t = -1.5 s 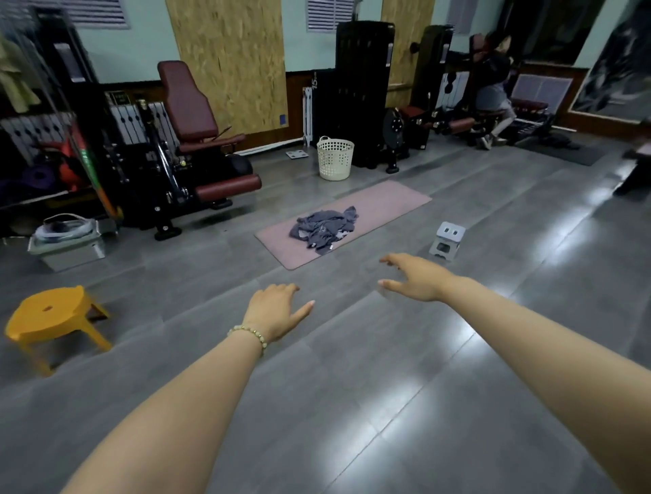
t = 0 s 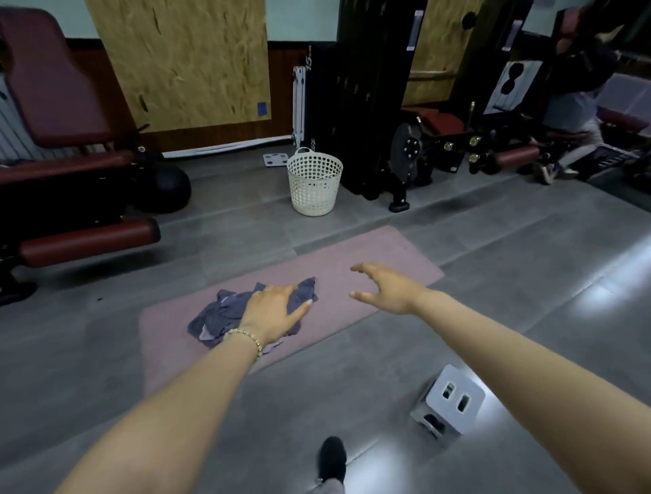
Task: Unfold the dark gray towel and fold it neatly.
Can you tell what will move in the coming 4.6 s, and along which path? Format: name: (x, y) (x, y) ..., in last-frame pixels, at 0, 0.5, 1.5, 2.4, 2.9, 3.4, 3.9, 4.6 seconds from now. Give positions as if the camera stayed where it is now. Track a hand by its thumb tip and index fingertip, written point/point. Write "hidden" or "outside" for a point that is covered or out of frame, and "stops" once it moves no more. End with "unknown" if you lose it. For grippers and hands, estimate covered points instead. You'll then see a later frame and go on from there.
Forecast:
dark gray towel with white logo: (244, 309) (244, 309) (244, 309) (244, 309) (244, 309) (273, 316) (286, 282) (357, 237)
left hand: (311, 299)/(297, 292) (333, 233)/(323, 228) (306, 200)/(295, 213) (292, 216)/(279, 228) (287, 269)/(272, 275) (276, 287)/(267, 293) (295, 255)/(291, 263) (345, 203)/(347, 207)
right hand: (351, 291)/(352, 265) (358, 226)/(358, 213) (314, 198)/(308, 192) (306, 216)/(299, 212) (302, 271)/(298, 267) (290, 299)/(291, 302) (302, 266)/(296, 254) (359, 207)/(355, 205)

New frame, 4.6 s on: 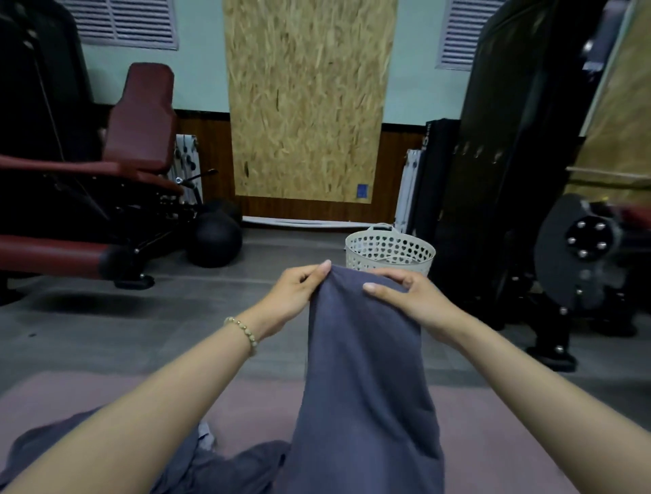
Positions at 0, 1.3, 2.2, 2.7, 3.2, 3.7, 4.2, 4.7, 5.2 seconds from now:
dark gray towel with white logo: (364, 387) (418, 410) (428, 376) (398, 363) (379, 463) (394, 488) (431, 476) (487, 468) (451, 466)
left hand: (330, 263)/(342, 281) (413, 308)/(429, 329) (378, 312)/(371, 327) (360, 328)/(355, 349) (365, 441)/(354, 451) (421, 449)/(416, 460) (463, 444)/(462, 463) (509, 383)/(508, 388) outside/(509, 492)
right hand: (362, 286)/(356, 277) (429, 329)/(413, 328) (464, 335)/(456, 344) (438, 346)/(454, 367) (424, 470)/(424, 491) (426, 490)/outside (482, 465)/(476, 465) (570, 486)/(560, 488) outside

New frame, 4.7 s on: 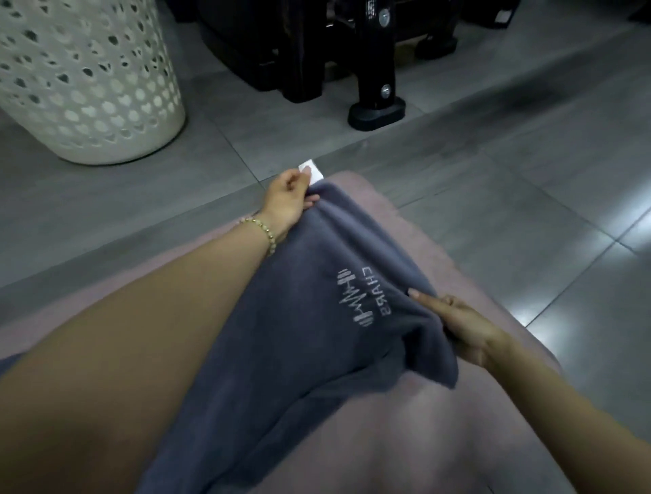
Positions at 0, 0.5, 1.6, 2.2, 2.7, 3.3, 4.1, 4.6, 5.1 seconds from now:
dark gray towel with white logo: (290, 346) (237, 365) (223, 448) (157, 450) outside outside outside outside outside
left hand: (311, 170)/(313, 180) (353, 358)/(341, 324) outside/(44, 463) outside outside outside outside outside outside
right hand: (410, 297)/(398, 306) (427, 347)/(436, 363) (227, 413)/(248, 372) outside outside outside outside outside outside

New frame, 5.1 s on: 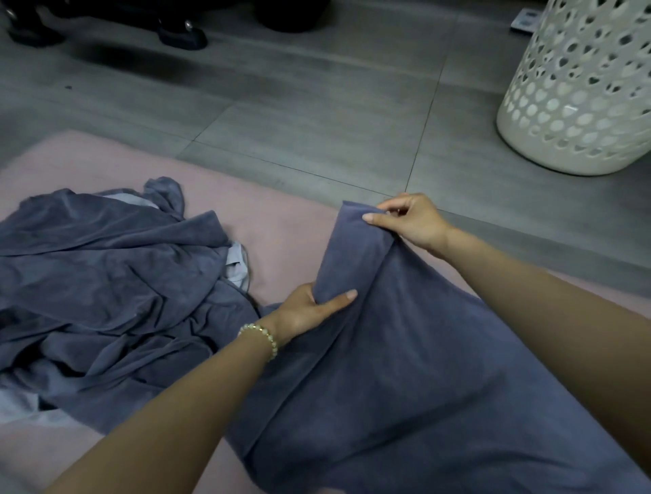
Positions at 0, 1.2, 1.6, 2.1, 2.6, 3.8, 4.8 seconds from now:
dark gray towel with white logo: (427, 377) outside outside outside outside outside (456, 448)
left hand: (353, 290)/(348, 291) (401, 359)/(390, 346) outside outside outside (558, 366)/(588, 399) (349, 361)/(325, 387)
right hand: (364, 216)/(367, 219) (497, 457)/(496, 426) outside outside outside (574, 364)/(570, 365) (495, 471)/(540, 483)

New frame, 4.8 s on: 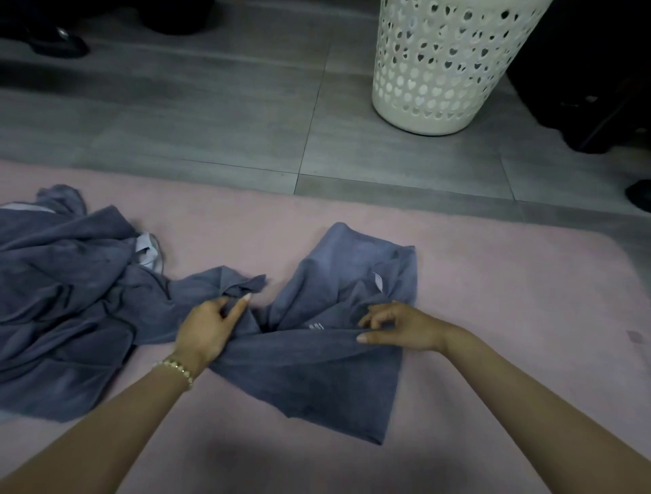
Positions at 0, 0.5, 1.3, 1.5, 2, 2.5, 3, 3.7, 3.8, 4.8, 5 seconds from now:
dark gray towel with white logo: (331, 336) (332, 335) (378, 349) (370, 350) (368, 351) (368, 349) (365, 349) (614, 174) hidden (430, 391) (410, 322)
left hand: (246, 297)/(230, 322) (285, 296)/(276, 300) (382, 356)/(384, 353) (368, 324)/(353, 346) (351, 313)/(348, 312) (358, 313)/(367, 318) (364, 316)/(367, 311) outside unknown
right hand: (356, 342)/(384, 340) (367, 317)/(362, 297) (421, 348)/(419, 350) (396, 343)/(397, 342) (407, 337)/(416, 347) (377, 312)/(383, 310) (372, 317)/(378, 316) unknown

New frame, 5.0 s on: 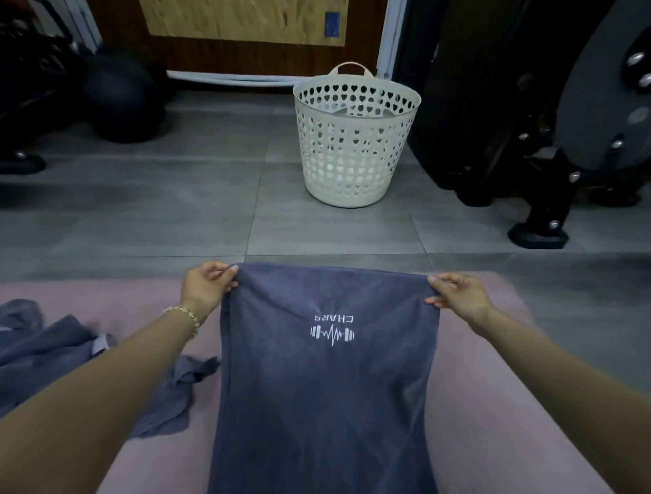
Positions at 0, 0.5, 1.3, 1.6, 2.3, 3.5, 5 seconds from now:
dark gray towel with white logo: (328, 382) (327, 395) (324, 407) (323, 402) (321, 404) (325, 341) (324, 434)
left hand: (234, 271)/(229, 272) (253, 368)/(240, 380) (223, 420)/(218, 432) (237, 472)/(231, 485) (215, 492)/(219, 493) (247, 366)/(231, 372) (240, 388)/(234, 394)
right hand: (430, 280)/(430, 282) (400, 375)/(414, 366) (412, 431)/(417, 440) (403, 483)/(408, 475) (408, 472)/(411, 471) (400, 368)/(411, 374) (413, 390)/(418, 399)

